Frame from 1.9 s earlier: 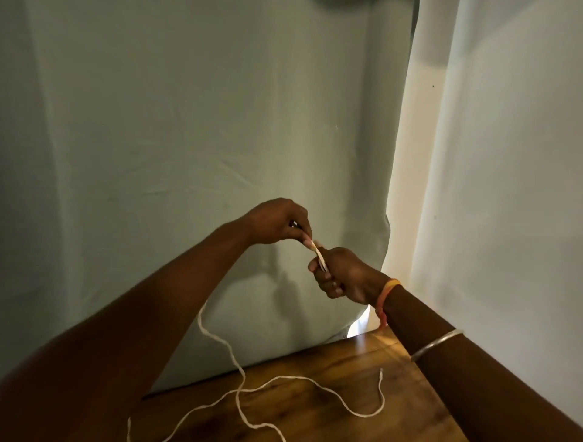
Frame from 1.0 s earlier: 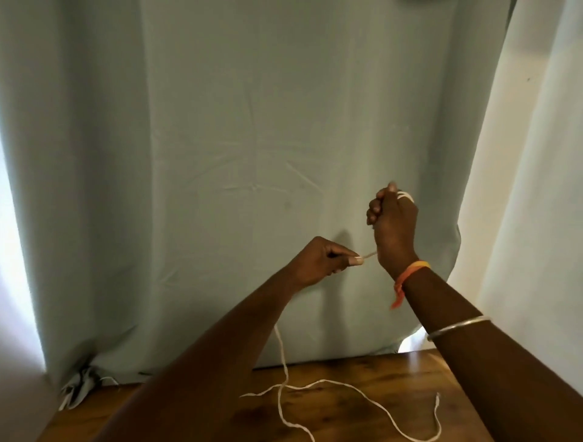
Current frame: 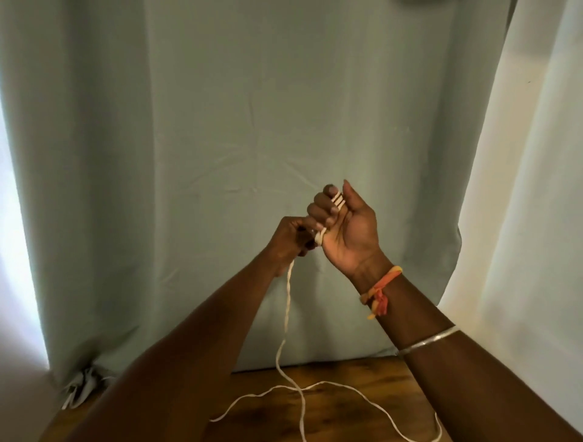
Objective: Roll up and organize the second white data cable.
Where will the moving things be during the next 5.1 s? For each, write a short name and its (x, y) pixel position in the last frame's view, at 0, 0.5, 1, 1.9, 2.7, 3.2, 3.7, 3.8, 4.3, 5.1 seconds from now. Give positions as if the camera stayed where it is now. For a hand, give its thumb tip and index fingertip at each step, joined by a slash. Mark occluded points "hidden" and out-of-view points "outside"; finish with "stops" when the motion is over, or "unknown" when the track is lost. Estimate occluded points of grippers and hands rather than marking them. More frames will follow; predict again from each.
white data cable: (323, 232) (352, 251) (337, 264) (377, 219) (353, 257) (344, 223) (366, 228) (360, 276) (349, 266) (340, 255)
coiled white data cable: hidden hidden hidden hidden (280, 354) (335, 410) (286, 353) (289, 327) (298, 338) (323, 312)
left hand: (312, 237)/(321, 241) (343, 251)/(343, 259) (329, 246)/(330, 245) (363, 262)/(370, 264) (343, 237)/(342, 238) (339, 241)/(341, 250) (352, 273)/(349, 279) (343, 272)/(339, 279) (331, 256)/(328, 262) (332, 273)/(340, 272)
right hand: (338, 185)/(330, 197) (359, 185)/(346, 205) (335, 232)/(334, 270) (398, 188)/(386, 197) (343, 225)/(351, 261) (370, 174)/(359, 189) (337, 236)/(348, 251) (339, 251)/(349, 273) (327, 254)/(342, 266) (339, 211)/(337, 217)

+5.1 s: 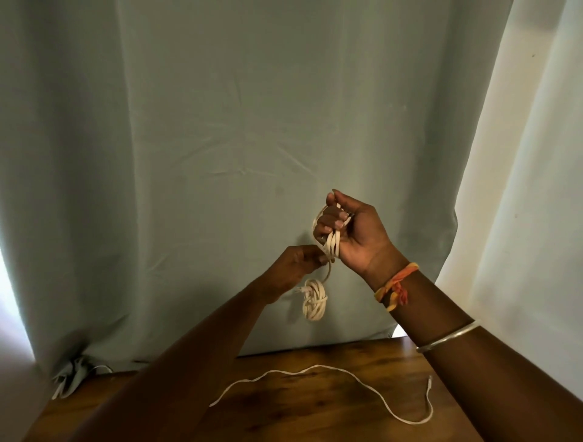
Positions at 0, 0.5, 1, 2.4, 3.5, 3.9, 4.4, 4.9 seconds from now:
white data cable: (332, 241) (333, 234) (330, 229) (353, 246) (343, 282) (339, 278) (368, 207) (389, 202)
coiled white data cable: (314, 300) (316, 285) (319, 285) outside outside hidden hidden hidden
left hand: (324, 259)/(332, 258) (336, 308)/(314, 265) (349, 304)/(317, 260) outside (325, 392)/(289, 341) (327, 232)/(309, 208) (350, 256)/(357, 268) (360, 262)/(345, 268)
right hand: (332, 194)/(329, 199) (334, 188)/(333, 193) (332, 182)/(331, 186) (353, 205)/(355, 209) (339, 236)/(341, 244) (337, 228)/(338, 236) (396, 171)/(393, 164) (372, 190)/(360, 210)

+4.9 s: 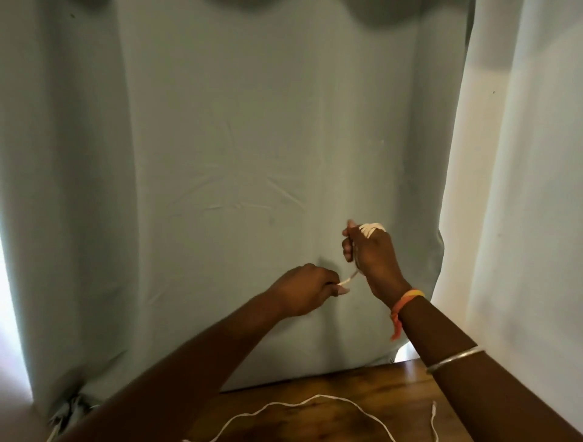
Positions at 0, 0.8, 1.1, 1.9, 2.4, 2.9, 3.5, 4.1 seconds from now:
white data cable: (369, 230) (303, 288) (303, 272) (338, 244) (339, 245) (314, 285) (302, 286) (303, 289)
left hand: (346, 287)/(334, 293) (307, 247)/(311, 253) (284, 244)/(312, 261) (334, 321)/(337, 321) (310, 305)/(328, 312) (314, 258)/(309, 268) (297, 261)/(306, 257) (299, 262)/(314, 265)
right hand: (353, 220)/(343, 238) (312, 247)/(300, 304) (322, 238)/(316, 278) (352, 205)/(345, 210) (325, 235)/(316, 255) (329, 236)/(297, 287) (315, 239)/(310, 295) (307, 249)/(323, 292)

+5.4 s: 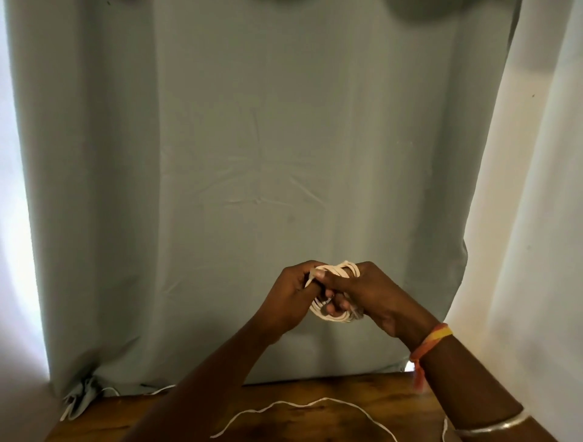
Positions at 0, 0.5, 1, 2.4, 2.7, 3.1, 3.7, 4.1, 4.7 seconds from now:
white data cable: (334, 291) (350, 288) (343, 300) (333, 309) (337, 304) (346, 296) (339, 295) (338, 302) (334, 307)
left hand: (318, 276)/(335, 274) (342, 282)/(354, 274) (331, 275)/(337, 273) (325, 284)/(328, 268) (320, 285)/(324, 273) (291, 276)/(300, 271) (314, 280)/(323, 279) (337, 296)/(343, 293) (329, 307)/(339, 306)
right hand: (317, 270)/(323, 293) (353, 238)/(355, 255) (341, 260)/(339, 286) (334, 271)/(322, 270) (336, 274)/(328, 274) (352, 266)/(347, 268) (349, 261)/(343, 266) (344, 269)/(338, 273) (338, 275)/(336, 280)

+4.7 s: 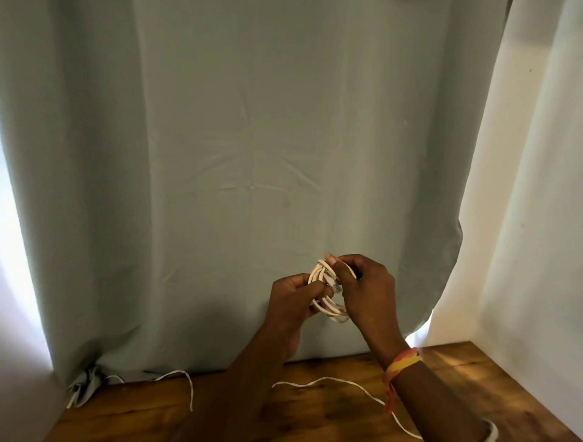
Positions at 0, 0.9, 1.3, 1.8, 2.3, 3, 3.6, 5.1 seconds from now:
white data cable: (330, 289) (335, 297) (338, 298) (325, 298) (328, 273) (315, 283) (317, 295) (330, 277)
left hand: (325, 289)/(335, 287) (340, 295)/(332, 272) (336, 289)/(336, 287) (325, 317)/(324, 305) (329, 298)/(321, 298) (317, 281)/(312, 267) (328, 296)/(331, 286) (318, 279)/(310, 279)
right hand: (333, 257)/(332, 262) (342, 259)/(334, 271) (339, 258)/(333, 268) (329, 259)/(324, 269) (340, 237)/(335, 242) (329, 253)/(327, 251) (330, 265)/(327, 261) (348, 255)/(347, 245)

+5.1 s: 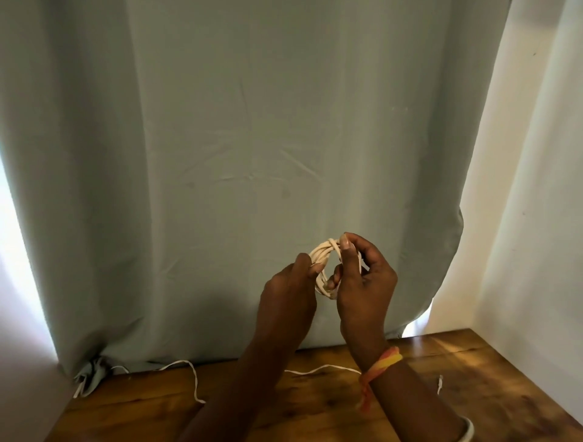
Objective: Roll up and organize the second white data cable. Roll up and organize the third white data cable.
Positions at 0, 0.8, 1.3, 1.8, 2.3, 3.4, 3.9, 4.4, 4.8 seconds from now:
white data cable: (331, 266) (319, 271) (297, 360) outside outside outside stops
left hand: (319, 268)/(311, 268) (288, 281)/(299, 287) (270, 340)/(282, 348) outside outside outside outside outside outside/(313, 431)
right hand: (349, 243)/(347, 234) (331, 242)/(326, 233) (307, 380)/(299, 352) outside outside outside outside outside (396, 434)/(400, 401)

